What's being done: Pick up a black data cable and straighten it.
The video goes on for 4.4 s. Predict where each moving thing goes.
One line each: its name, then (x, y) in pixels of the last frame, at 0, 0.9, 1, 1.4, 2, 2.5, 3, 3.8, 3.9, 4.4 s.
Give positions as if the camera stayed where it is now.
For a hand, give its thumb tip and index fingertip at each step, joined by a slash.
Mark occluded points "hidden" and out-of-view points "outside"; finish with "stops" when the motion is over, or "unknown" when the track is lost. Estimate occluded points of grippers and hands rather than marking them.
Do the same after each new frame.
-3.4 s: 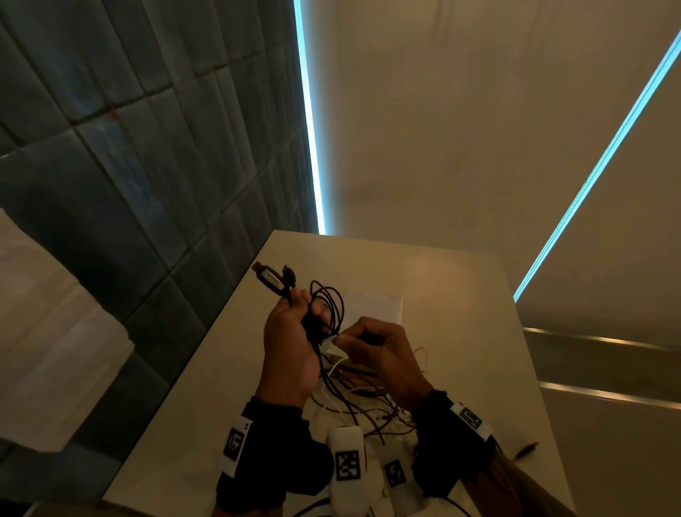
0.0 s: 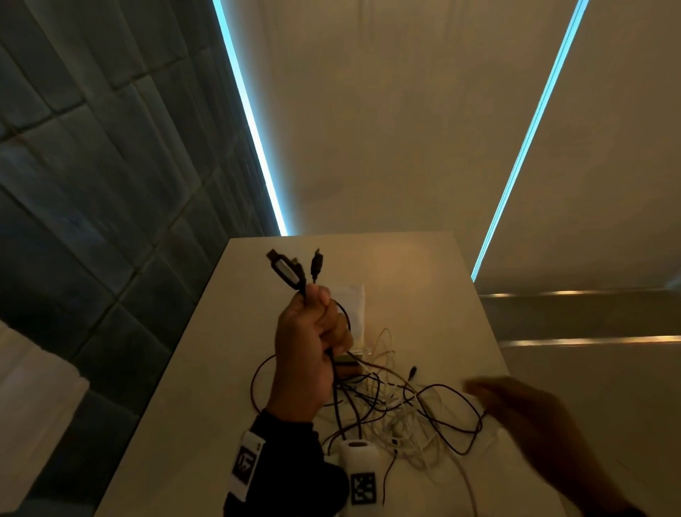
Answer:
bundle of black cables: hidden (309, 342) (295, 340) (340, 332) (284, 335) (331, 328) (347, 321) (299, 343) (291, 348) (272, 357)
black data cable: (431, 405) (431, 405) (431, 405) (431, 405) (431, 405) (431, 402) (393, 374) (338, 361) (335, 363) (317, 307)

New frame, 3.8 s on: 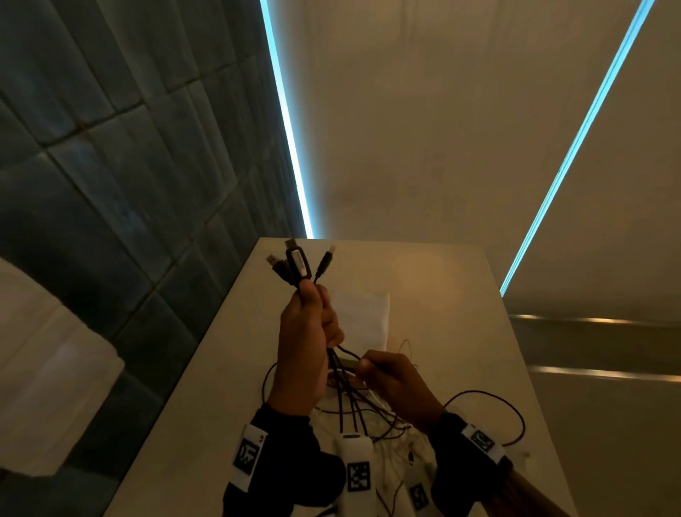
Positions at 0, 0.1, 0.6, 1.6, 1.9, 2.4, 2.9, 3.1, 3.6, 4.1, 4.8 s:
bundle of black cables: (329, 346) (320, 350) (299, 357) (300, 349) (280, 343) (296, 341) (291, 354) (286, 352) (292, 355) (304, 347) (280, 354)
black data cable: (367, 368) (363, 369) (349, 312) (343, 361) (342, 365) (316, 337) (342, 366) (341, 365) (339, 316) (333, 331) (307, 353)
left hand: (303, 277)/(328, 302) (297, 283)/(323, 301) (277, 304)/(296, 325) (278, 290)/(296, 314) (256, 281)/(272, 305) (274, 298)/(291, 314) (272, 291)/(283, 313) (267, 291)/(280, 313) (279, 307)/(292, 323) (287, 288)/(298, 311) (266, 296)/(278, 315)
right hand: (360, 361)/(364, 383) (361, 365)/(366, 387) (354, 319)/(354, 339) (346, 364)/(352, 383) (357, 376)/(357, 389) (324, 342)/(315, 347) (352, 371)/(359, 387) (353, 368)/(358, 385) (364, 320)/(363, 332) (344, 357)/(345, 373) (369, 373)/(371, 387)

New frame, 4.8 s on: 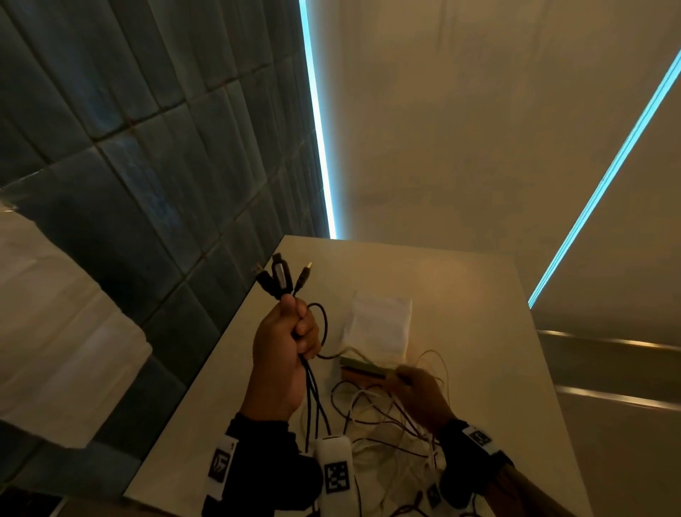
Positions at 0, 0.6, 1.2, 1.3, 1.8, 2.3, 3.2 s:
bundle of black cables: (301, 354) (325, 336) (300, 341) (303, 347) (344, 342) (333, 345) (345, 339)
black data cable: (328, 355) (351, 315) (325, 327) (327, 329) (361, 326) (356, 329) (365, 318)
left hand: (291, 295)/(302, 315) (300, 280)/(315, 299) (282, 278)/(294, 299) (285, 285)/(297, 306) (328, 293)/(343, 315) (317, 286)/(328, 311) (330, 292)/(344, 312)
right hand: (388, 379)/(388, 394) (348, 368)/(353, 384) (378, 379)/(379, 397) (382, 378)/(385, 394) (363, 342)/(366, 351) (386, 363)/(382, 379) (374, 338)/(379, 347)

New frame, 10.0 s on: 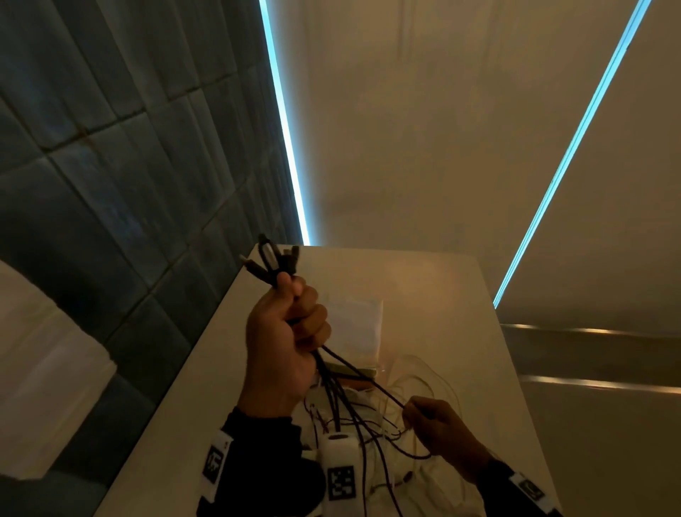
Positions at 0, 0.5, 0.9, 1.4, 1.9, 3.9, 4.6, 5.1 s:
bundle of black cables: (317, 355) (320, 340) (314, 355) (260, 353) (294, 333) (431, 351) (290, 339) (327, 352)
black data cable: (388, 395) (341, 342) (339, 355) (327, 366) (320, 331) hidden hidden hidden
left hand: (290, 276)/(301, 296) (311, 291)/(350, 308) (292, 279)/(304, 303) (239, 275)/(254, 298) (271, 276)/(292, 291) (435, 289)/(446, 318) (274, 257)/(278, 271) (318, 268)/(325, 287)
right hand: (403, 404)/(408, 429) (357, 343)/(365, 359) (352, 365)/(355, 383) (365, 381)/(369, 399) (333, 329)/(329, 340) (419, 417)/(405, 427) outside (415, 464)/(406, 455)

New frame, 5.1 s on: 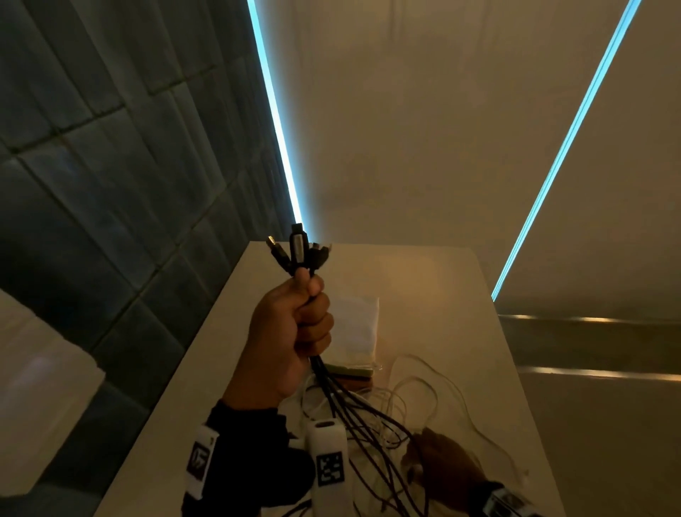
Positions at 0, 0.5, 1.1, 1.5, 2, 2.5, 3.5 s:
bundle of black cables: (316, 360) (329, 359) (342, 343) (337, 344) (316, 349) (293, 355) (298, 355)
thin black cable: (372, 490) (393, 424) (366, 366) (367, 353) (356, 358) (357, 357) (352, 372)
left hand: (305, 272)/(313, 292) (329, 284)/(336, 308) (335, 290)/(358, 314) (325, 285)/(348, 289) (293, 280)/(308, 291) (268, 284)/(279, 298) (274, 284)/(283, 302)
right hand: (414, 465)/(405, 456) (398, 394)/(405, 397) (356, 331)/(361, 342) (345, 315)/(338, 327) (363, 354)/(364, 374) (377, 368)/(376, 380) (372, 378)/(376, 392)

